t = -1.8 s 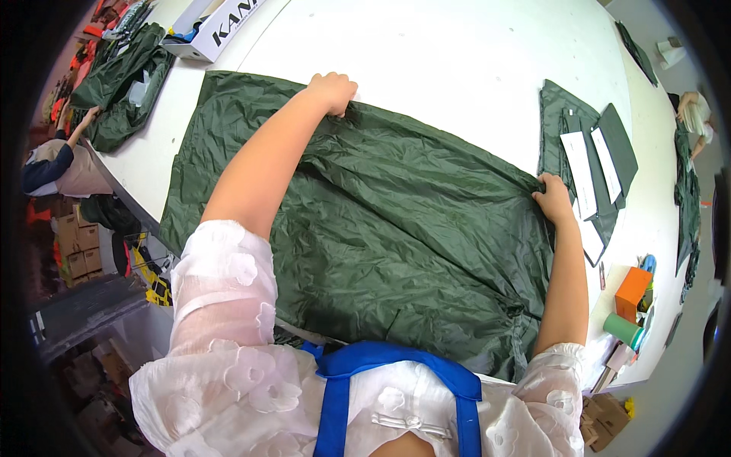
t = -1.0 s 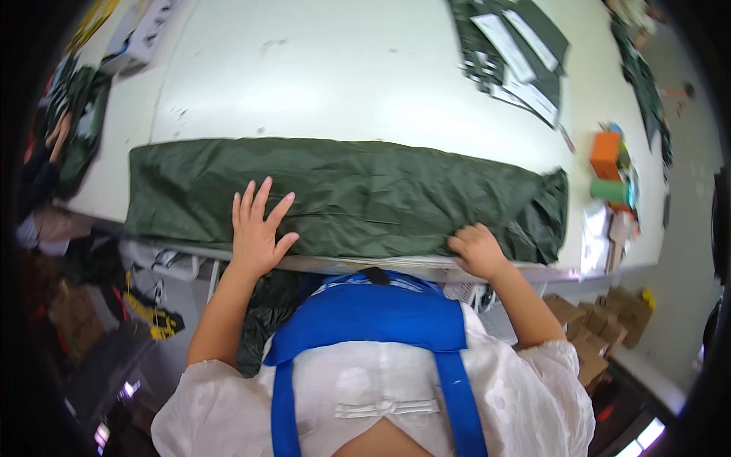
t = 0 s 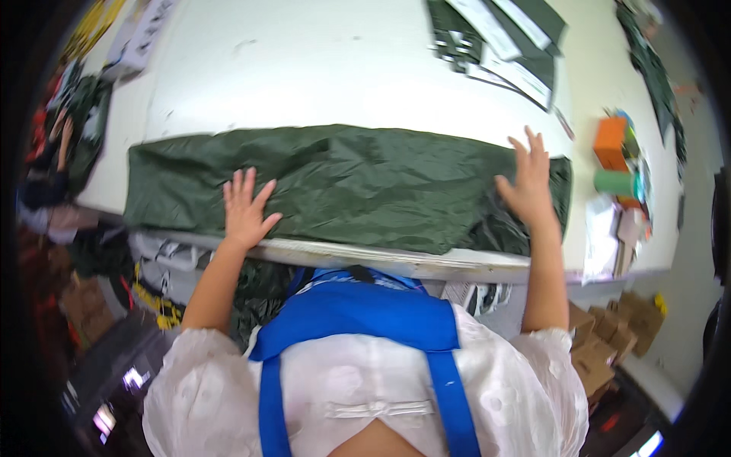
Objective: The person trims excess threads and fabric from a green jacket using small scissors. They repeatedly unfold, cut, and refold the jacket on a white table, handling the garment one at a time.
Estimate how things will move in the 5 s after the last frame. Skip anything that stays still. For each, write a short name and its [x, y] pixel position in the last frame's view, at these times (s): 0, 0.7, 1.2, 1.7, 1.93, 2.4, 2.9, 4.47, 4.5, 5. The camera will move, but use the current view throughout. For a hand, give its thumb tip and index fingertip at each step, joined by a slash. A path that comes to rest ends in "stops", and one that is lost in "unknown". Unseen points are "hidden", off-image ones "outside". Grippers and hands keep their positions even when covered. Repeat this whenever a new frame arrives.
dark green jacket: [354, 189] [249, 176] [206, 171] [198, 171] [194, 172] [189, 173] [155, 196] [166, 183] [166, 183] [173, 187]
left hand: [278, 214]/[273, 181] [204, 204]/[194, 184] [150, 211]/[140, 208] [142, 205]/[145, 202] [134, 213]/[141, 211] [145, 205]/[145, 205] [146, 198]/[132, 185] [144, 207]/[143, 202] stops
right hand: [497, 184]/[505, 149] [289, 209]/[278, 180] [226, 227]/[208, 193] [225, 216]/[210, 203] [227, 219]/[209, 207] [213, 214]/[200, 208] [136, 152]/[145, 156] [158, 204]/[144, 194] [157, 202]/[144, 193] [147, 162]/[145, 165]

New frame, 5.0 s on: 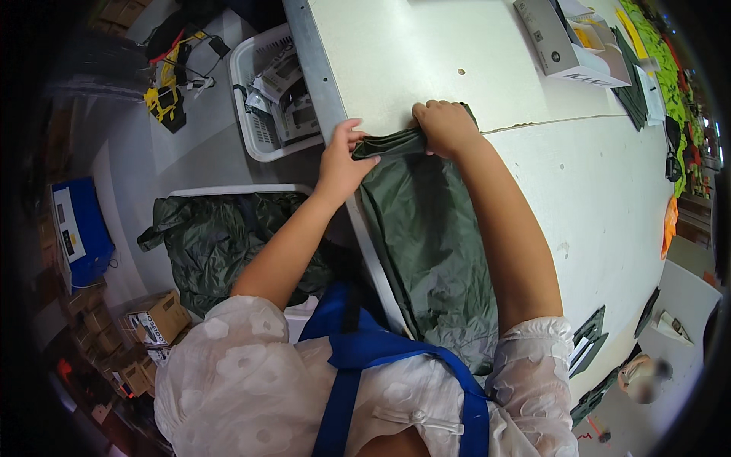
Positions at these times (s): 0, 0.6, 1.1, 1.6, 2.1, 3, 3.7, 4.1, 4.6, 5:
dark green jacket: [432, 228] [454, 293] [462, 297] [453, 293] [454, 292] [449, 298] [469, 322] [477, 340] [477, 348] [467, 333]
left hand: [375, 159]/[369, 132] [399, 282]/[412, 282] [385, 249]/[388, 238] [401, 252]/[408, 244] [407, 242]/[415, 235] [396, 232]/[402, 225] [437, 288]/[449, 282] [465, 317]/[478, 305] [469, 326]/[467, 315] [437, 274]/[455, 268]
right hand: [434, 130]/[423, 120] [466, 250]/[462, 240] [415, 284]/[426, 252] [457, 244]/[458, 241] [461, 249]/[462, 231] [472, 258]/[471, 249] [517, 316]/[519, 300] [541, 328]/[541, 318] [530, 333]/[524, 325] [515, 337]/[521, 313]

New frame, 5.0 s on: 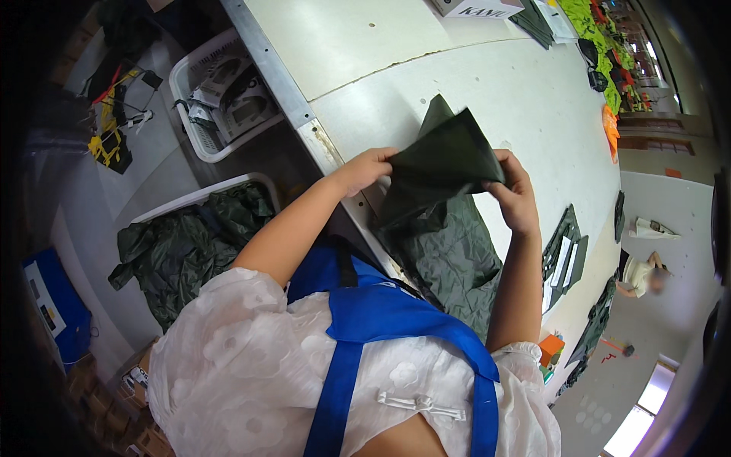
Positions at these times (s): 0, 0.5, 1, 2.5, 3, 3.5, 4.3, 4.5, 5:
dark green jacket: [443, 211] [406, 192] [406, 181] [397, 187] [394, 187] [371, 155] [395, 162] [395, 164] [391, 183]
left hand: [395, 175]/[409, 167] [314, 112]/[325, 109] [345, 139]/[339, 110] [321, 160]/[316, 146] [305, 125]/[306, 111] [283, 99]/[302, 93] [341, 135]/[354, 113] [337, 149]/[345, 129] [331, 173]/[337, 160]
right hand: [485, 186]/[479, 160] [394, 171]/[406, 124] [380, 143]/[379, 121] [422, 135]/[413, 127] [414, 165]/[427, 167] [362, 103]/[348, 86] [369, 91]/[351, 83] [381, 105]/[377, 100] [388, 154]/[376, 142]

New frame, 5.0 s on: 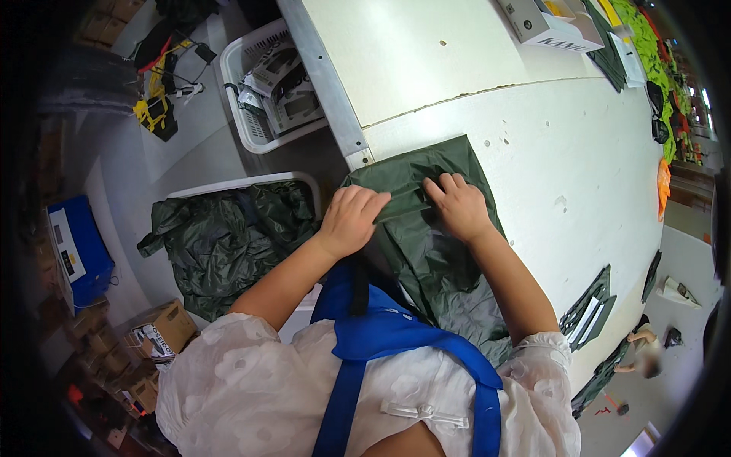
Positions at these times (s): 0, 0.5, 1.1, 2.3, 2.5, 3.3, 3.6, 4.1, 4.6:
dark green jacket: [436, 234] [440, 234] [446, 230] [447, 192] [446, 193] [427, 190] [440, 198] [445, 206] [447, 241]
left hand: [376, 213]/[384, 202] [404, 226]/[418, 204] [371, 190]/[353, 159] [354, 110]/[367, 96] [345, 123]/[357, 109] [362, 113]/[364, 96] [370, 132]/[386, 125] [372, 140]/[386, 133] [403, 237]/[415, 209]
right hand: [440, 199]/[429, 183] [449, 201]/[432, 174] [477, 141]/[477, 128] [402, 197]/[403, 174] [409, 198]/[411, 173] [424, 123]/[418, 85] [433, 95]/[420, 87] [448, 106]/[440, 97] [467, 206]/[461, 196]

